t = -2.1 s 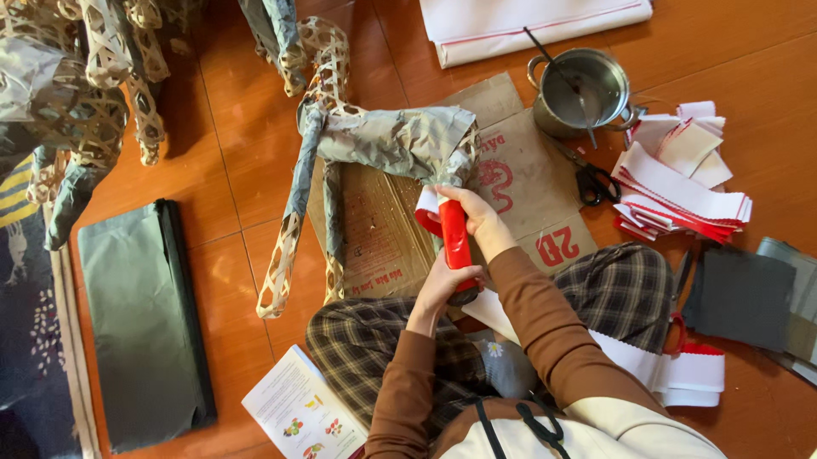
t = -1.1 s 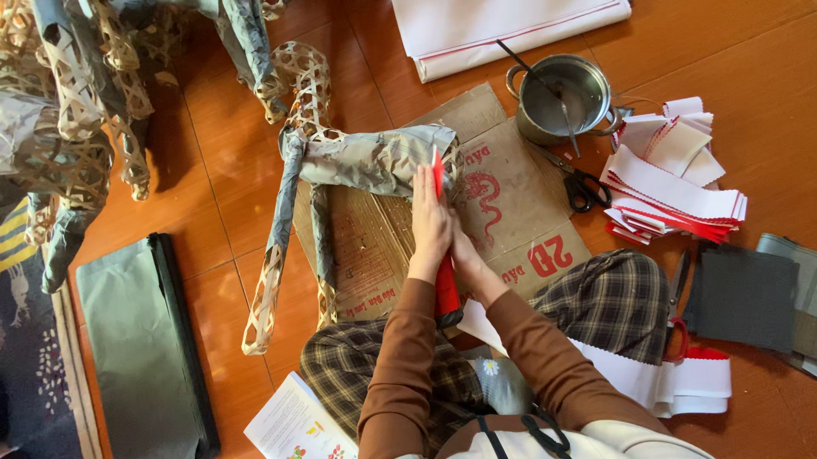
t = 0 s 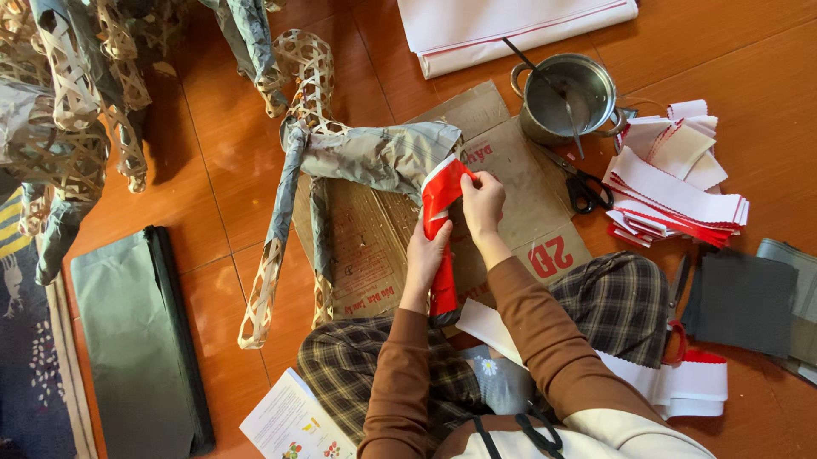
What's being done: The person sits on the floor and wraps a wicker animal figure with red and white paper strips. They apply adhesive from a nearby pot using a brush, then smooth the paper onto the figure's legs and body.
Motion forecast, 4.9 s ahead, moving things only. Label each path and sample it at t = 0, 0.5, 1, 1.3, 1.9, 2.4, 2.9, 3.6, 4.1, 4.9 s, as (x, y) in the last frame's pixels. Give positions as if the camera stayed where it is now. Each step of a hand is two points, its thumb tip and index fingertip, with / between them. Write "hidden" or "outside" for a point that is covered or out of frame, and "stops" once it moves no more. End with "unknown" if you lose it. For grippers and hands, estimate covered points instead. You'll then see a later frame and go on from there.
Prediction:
paper-covered wicker animal figure: (366, 157) (366, 157) (366, 157) (367, 157) (366, 156) (365, 157) (361, 154) (367, 162) (386, 135) (380, 130)
red and white paper strip: (440, 217) (439, 220) (437, 221) (437, 220) (437, 222) (436, 223) (433, 229) (480, 168) stops
left hand: (453, 221)/(431, 214) (446, 221)/(429, 217) (448, 226)/(430, 220) (449, 227)/(441, 231) (446, 227)/(437, 235) (446, 235)/(447, 243) (444, 279)/(449, 272) (271, 346)/(211, 350) (381, 331)/(343, 309) (373, 317)/(374, 304)
right hand: (467, 175)/(465, 181) (466, 176)/(467, 180) (463, 176)/(465, 178) (463, 177)/(468, 175) (459, 176)/(461, 175) (458, 169)/(454, 186) (423, 178)/(432, 147) (436, 320)/(448, 274) (535, 242)/(537, 220) (701, 317)/(700, 318)

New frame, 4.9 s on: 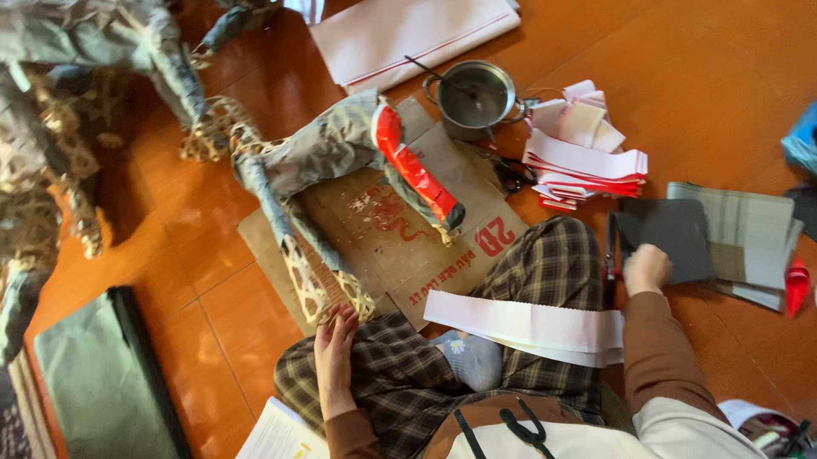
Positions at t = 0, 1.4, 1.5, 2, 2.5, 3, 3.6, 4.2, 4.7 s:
dark gray paper square: (666, 240) (444, 302) (425, 317) (349, 314) (342, 323) (342, 323) (307, 308) (317, 300) (327, 297)
left hand: (337, 318)/(338, 307) (398, 306)/(376, 282) (387, 316)/(365, 292) (313, 329)/(330, 314) (324, 320)/(338, 311) (307, 328)/(322, 319) (318, 318)/(300, 303) (307, 283)/(302, 280) (309, 269)/(301, 264)
right hand: (637, 260)/(638, 262) (444, 280)/(445, 264) (428, 276)/(429, 266) (363, 305)/(357, 279) (304, 309)/(315, 255) (320, 300)/(317, 255) (317, 300)/(320, 294) (314, 289)/(313, 276) (315, 286)/(310, 264)

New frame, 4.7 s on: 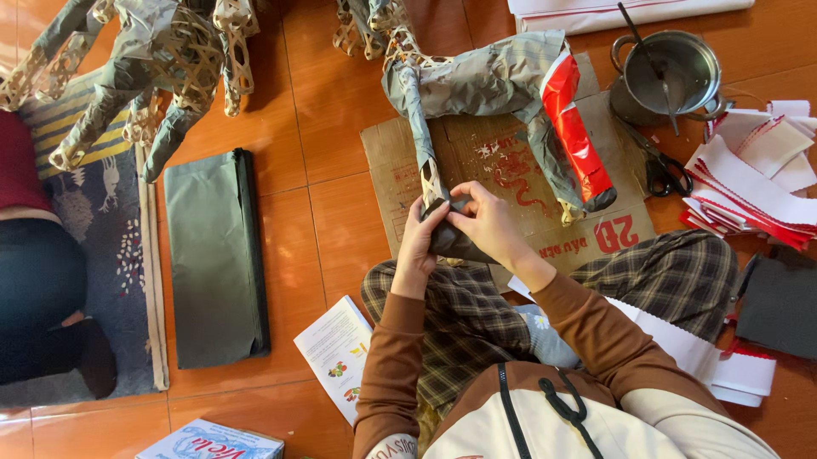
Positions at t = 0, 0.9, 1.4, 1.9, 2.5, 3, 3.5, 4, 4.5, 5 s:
long red and white paper strip: (645, 323) (645, 323) (645, 323) (645, 323) (645, 323) (645, 323) (666, 343) (637, 343) (608, 270) (633, 231)
left hand: (446, 199)/(430, 191) (463, 205)/(447, 193) (459, 212)/(451, 197) (454, 198)/(452, 201) (466, 206)/(457, 194) (465, 206)/(452, 197) (456, 191)/(451, 202) (447, 187)/(451, 197) (445, 194)/(458, 202) (449, 197)/(461, 201)
right hand: (449, 218)/(451, 195) (490, 238)/(493, 235) (453, 234)/(469, 247) (447, 215)/(461, 218) (451, 214)/(461, 199) (452, 194)/(447, 196) (514, 262)/(524, 238) (538, 260)/(544, 272) (575, 201)/(571, 208) (642, 92)/(633, 87)

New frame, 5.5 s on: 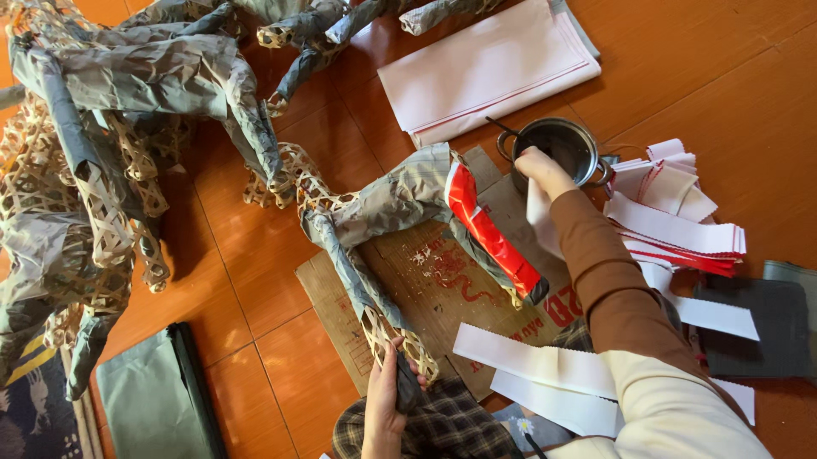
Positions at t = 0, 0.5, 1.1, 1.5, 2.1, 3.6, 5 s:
paper-covered wicker animal figure: (382, 207) (375, 222) (365, 255) (372, 251) (396, 233) (424, 226) (417, 229)
dark gray paper square: (406, 382) (399, 424) outside outside outside outside outside
long red and white paper strip: (632, 274) (583, 261) (504, 404) (505, 406) (526, 375) (534, 354) (508, 350)
left hand: (388, 344)/(402, 337) (394, 346)/(400, 347) (390, 360)/(391, 343) (347, 371)/(366, 374) (408, 373)/(401, 378) (423, 362)/(420, 368) (459, 367)/(439, 354)
right hand: (524, 170)/(520, 172) (532, 169)/(516, 147) (397, 401)/(374, 388) (397, 413)/(374, 397) (507, 274)/(517, 232) (470, 354)/(472, 344) (466, 347)/(481, 354)

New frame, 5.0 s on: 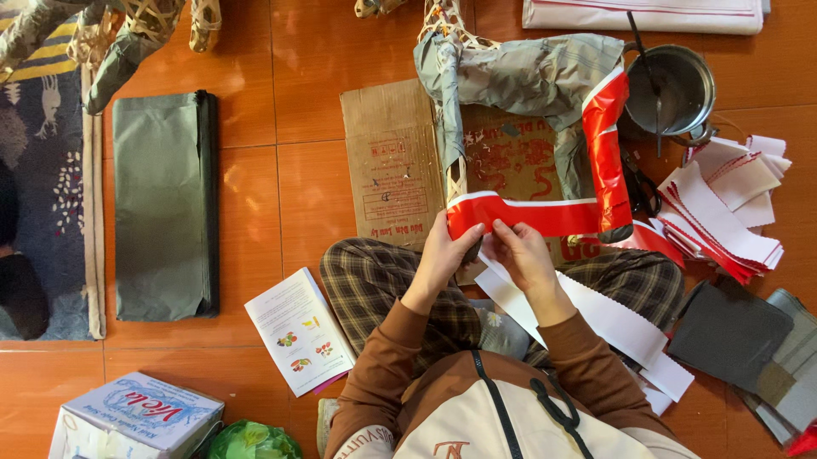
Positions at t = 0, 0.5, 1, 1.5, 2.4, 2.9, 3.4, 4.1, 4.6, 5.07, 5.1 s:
long red and white paper strip: (549, 218) (551, 224) (547, 225) (552, 222) (552, 213) (545, 201) (544, 196) (548, 228) (389, 91) (522, 144) (517, 156)
left hand: (483, 224)/(464, 212) (480, 230)/(452, 208) (477, 226)/(460, 207) (480, 228)/(464, 207) (475, 224)/(459, 205) (479, 234)/(458, 208) (480, 230)/(454, 198) (463, 236)/(436, 200) (423, 124)/(402, 72) (467, 161)/(453, 142) (449, 168)/(431, 153)
right hand: (492, 218)/(499, 232) (451, 196)/(441, 200) (490, 234)/(485, 247) (470, 241)/(473, 239) (502, 225)/(507, 228) (502, 236)/(502, 200) (474, 205)/(484, 184) (448, 204)/(447, 192) (437, 216)/(469, 168) (471, 195)/(474, 211) (471, 193)/(476, 210)

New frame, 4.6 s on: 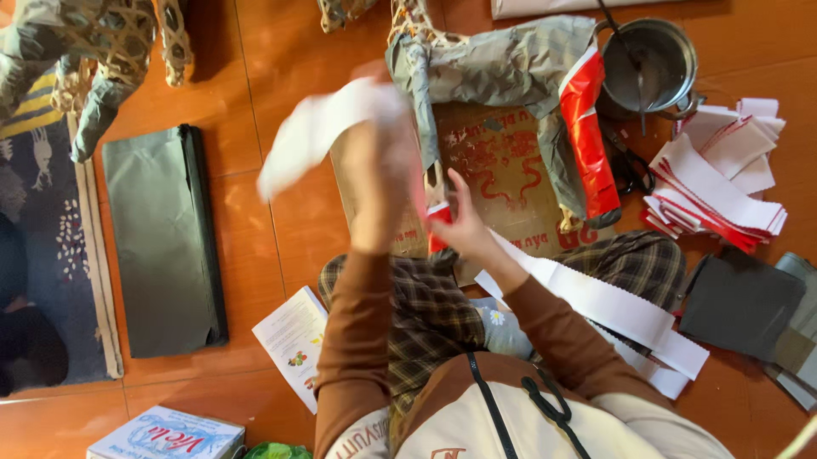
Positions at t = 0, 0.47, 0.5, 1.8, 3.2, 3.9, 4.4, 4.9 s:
long red and white paper strip: (357, 108) (503, 141) (499, 153) (418, 197) (457, 172) (426, 184) (442, 213) (452, 154)
left hand: (394, 138)/(363, 92) (445, 168)/(430, 149) (429, 176)/(410, 163) (400, 187)/(342, 173) (453, 182)/(424, 168) (460, 183)/(412, 154) (464, 79)/(481, 23) (448, 155)/(429, 145)
right hand: (425, 224)/(451, 172) (458, 198)/(463, 213) (457, 195)/(466, 212) (422, 174)/(420, 173) (468, 160)/(466, 176) (431, 146)/(428, 160) (434, 174)/(441, 158) (450, 149)/(458, 165)

